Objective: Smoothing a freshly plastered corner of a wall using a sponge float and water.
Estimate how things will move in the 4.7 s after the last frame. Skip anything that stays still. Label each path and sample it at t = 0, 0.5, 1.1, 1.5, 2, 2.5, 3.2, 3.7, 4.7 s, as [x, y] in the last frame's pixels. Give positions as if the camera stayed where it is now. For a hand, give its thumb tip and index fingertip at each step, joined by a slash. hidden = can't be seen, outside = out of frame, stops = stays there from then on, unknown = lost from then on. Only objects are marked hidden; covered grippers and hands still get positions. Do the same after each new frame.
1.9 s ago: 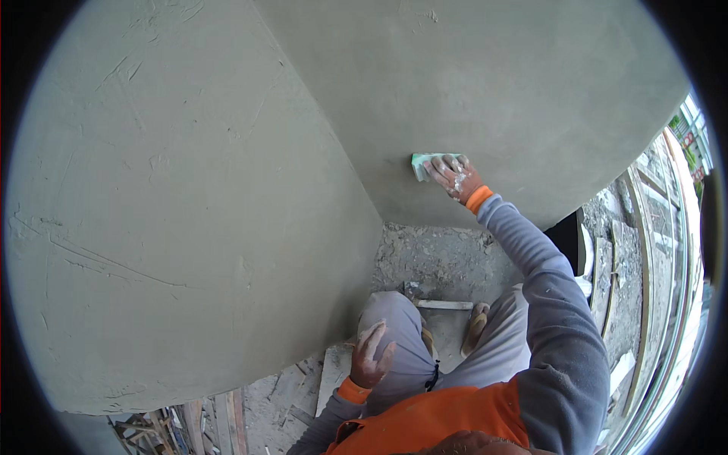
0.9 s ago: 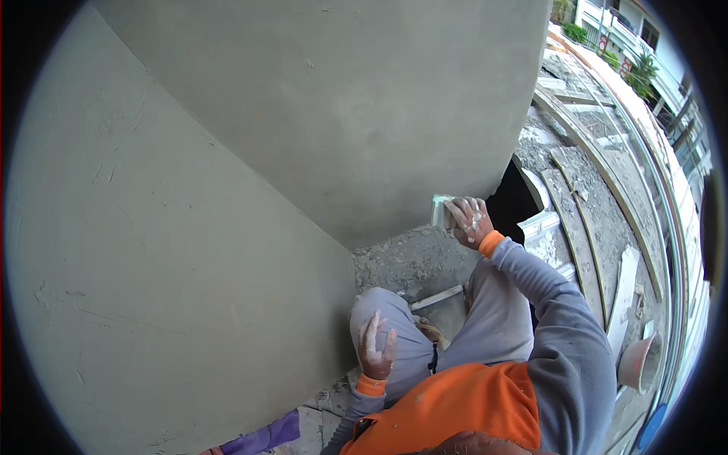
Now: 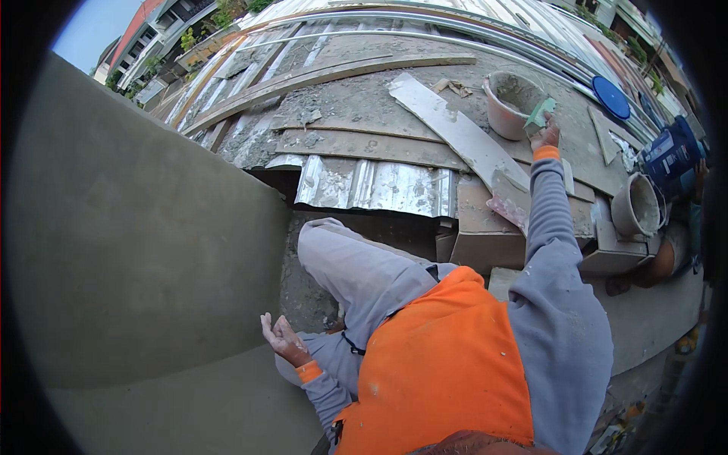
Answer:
green sponge float: [539, 113] [542, 91] [427, 64] [429, 126] [375, 127] [383, 130] [162, 222] [132, 206] [149, 210]
pink plastic bucket: [514, 106] [508, 106] [387, 118] [369, 140] [353, 140] stops
left hand: [280, 319]/[263, 316] [296, 327]/[280, 324] [303, 327]/[281, 325] [306, 327]/[282, 323] [304, 335]/[281, 332] [306, 326]/[280, 324] [307, 316]/[284, 313] [304, 323]/[281, 320] [304, 317]/[279, 317]
right hand: [546, 111]/[542, 109] [547, 83]/[542, 82] [437, 58]/[426, 56] [434, 119]/[424, 119] [380, 140]/[377, 117] [384, 144]/[380, 128] [181, 228]/[150, 212] [145, 226]/[127, 204] [161, 224]/[138, 212]

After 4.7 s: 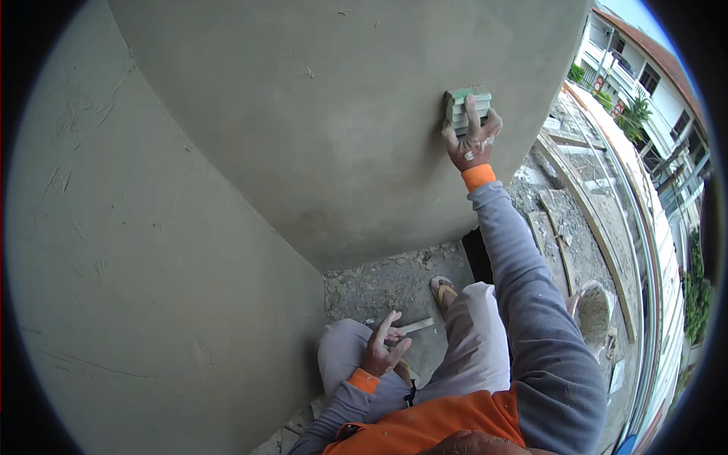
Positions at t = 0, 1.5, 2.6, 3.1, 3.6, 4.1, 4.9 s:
green sponge float: [468, 109] hidden [588, 209] [365, 59] [373, 54] outside outside
left hand: [409, 342]/[393, 313] [407, 332]/[388, 303] [415, 340]/[398, 308] [405, 338]/[385, 309] [403, 339]/[382, 307] [397, 341]/[378, 311] [402, 336]/[383, 305]
right hand: [448, 127]/[467, 97] [567, 308]/[569, 304] [574, 228]/[604, 198] [392, 75]/[352, 62] [400, 77]/[363, 55] outside unknown

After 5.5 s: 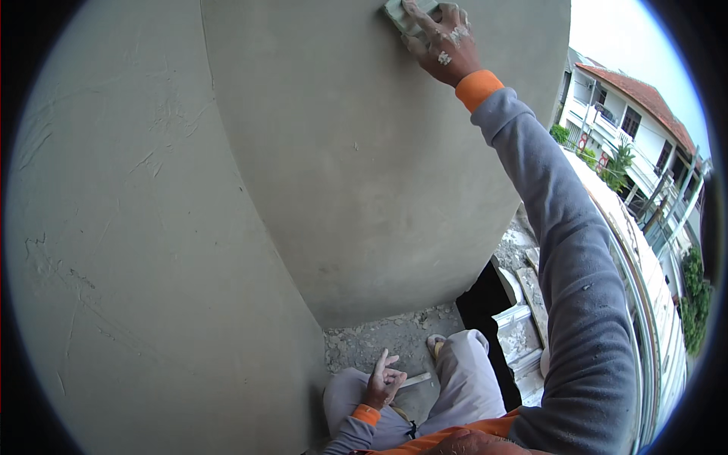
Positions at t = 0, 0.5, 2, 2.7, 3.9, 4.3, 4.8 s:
green sponge float: [409, 10] [485, 40] [468, 68] [357, 134] hidden [373, 226] [433, 49]
right hand: [411, 37]/[407, 4] [485, 64]/[483, 31] [449, 79]/[475, 49] [365, 162]/[348, 136] outside [383, 237]/[361, 238] [424, 65]/[435, 36]

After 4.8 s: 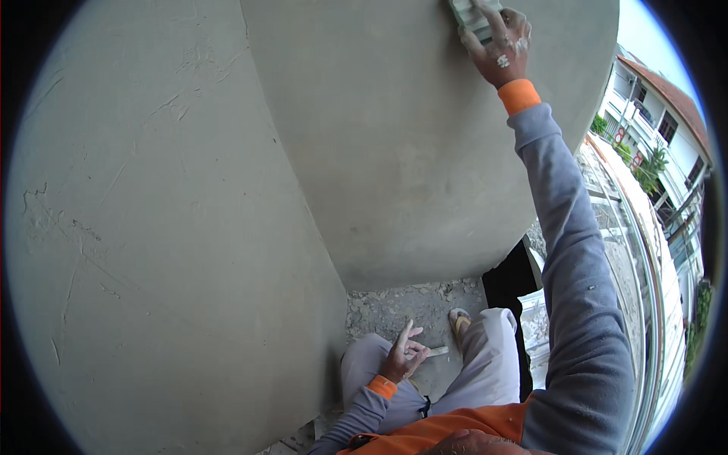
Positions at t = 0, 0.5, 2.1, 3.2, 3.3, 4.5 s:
green sponge float: [474, 14] [500, 25] hidden [435, 153] [421, 160] [448, 212]
right hand: [465, 29]/[477, 2] [503, 29]/outside [574, 356]/[579, 346] [446, 192]/[447, 160] [437, 194]/[433, 164] [451, 218]/[433, 205]

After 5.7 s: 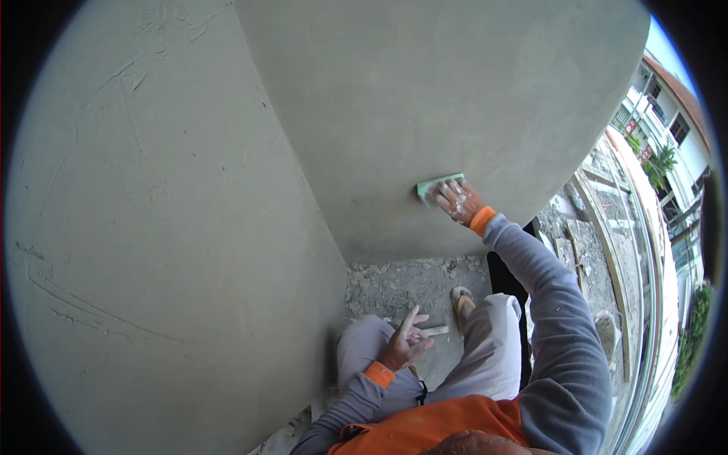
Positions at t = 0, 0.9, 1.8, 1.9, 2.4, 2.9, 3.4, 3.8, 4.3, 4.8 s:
green sponge float: [438, 189] [417, 166] [445, 143] [451, 54] [464, 81] [479, 23] [450, 83] [424, 114] [441, 62] [498, 15]
right hand: [446, 196]/[434, 183] [427, 172]/[411, 157] [460, 159]/[452, 126] [463, 85]/[462, 33] [464, 104]/[461, 68] [474, 53]/[465, 16] [468, 98]/[440, 75] [435, 136]/[415, 111] [438, 98]/[446, 54] [486, 46]/[502, 3]

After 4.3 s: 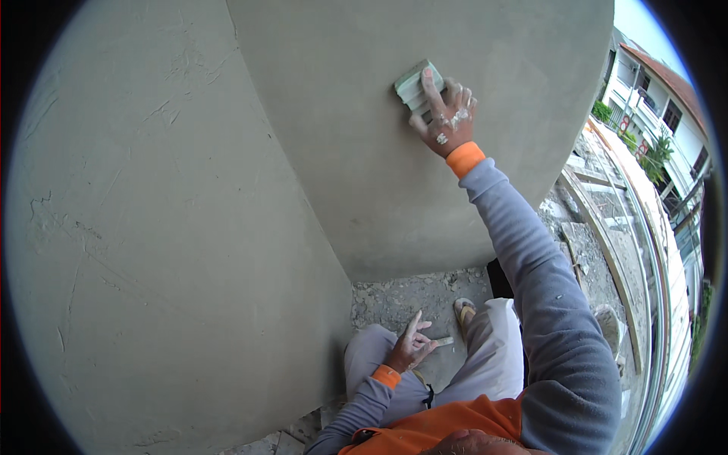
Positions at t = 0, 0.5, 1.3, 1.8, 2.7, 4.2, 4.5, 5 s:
green sponge float: [419, 88] [464, 38] [417, 105] [603, 261] hidden [468, 218] [449, 200] [502, 197]
right hand: [419, 120]/[421, 81] [457, 68]/[466, 27] [424, 133]/[415, 104] [593, 271]/[614, 251] [585, 336]/[591, 325] [471, 212]/[494, 215] [443, 207]/[473, 194] [491, 196]/[520, 197]

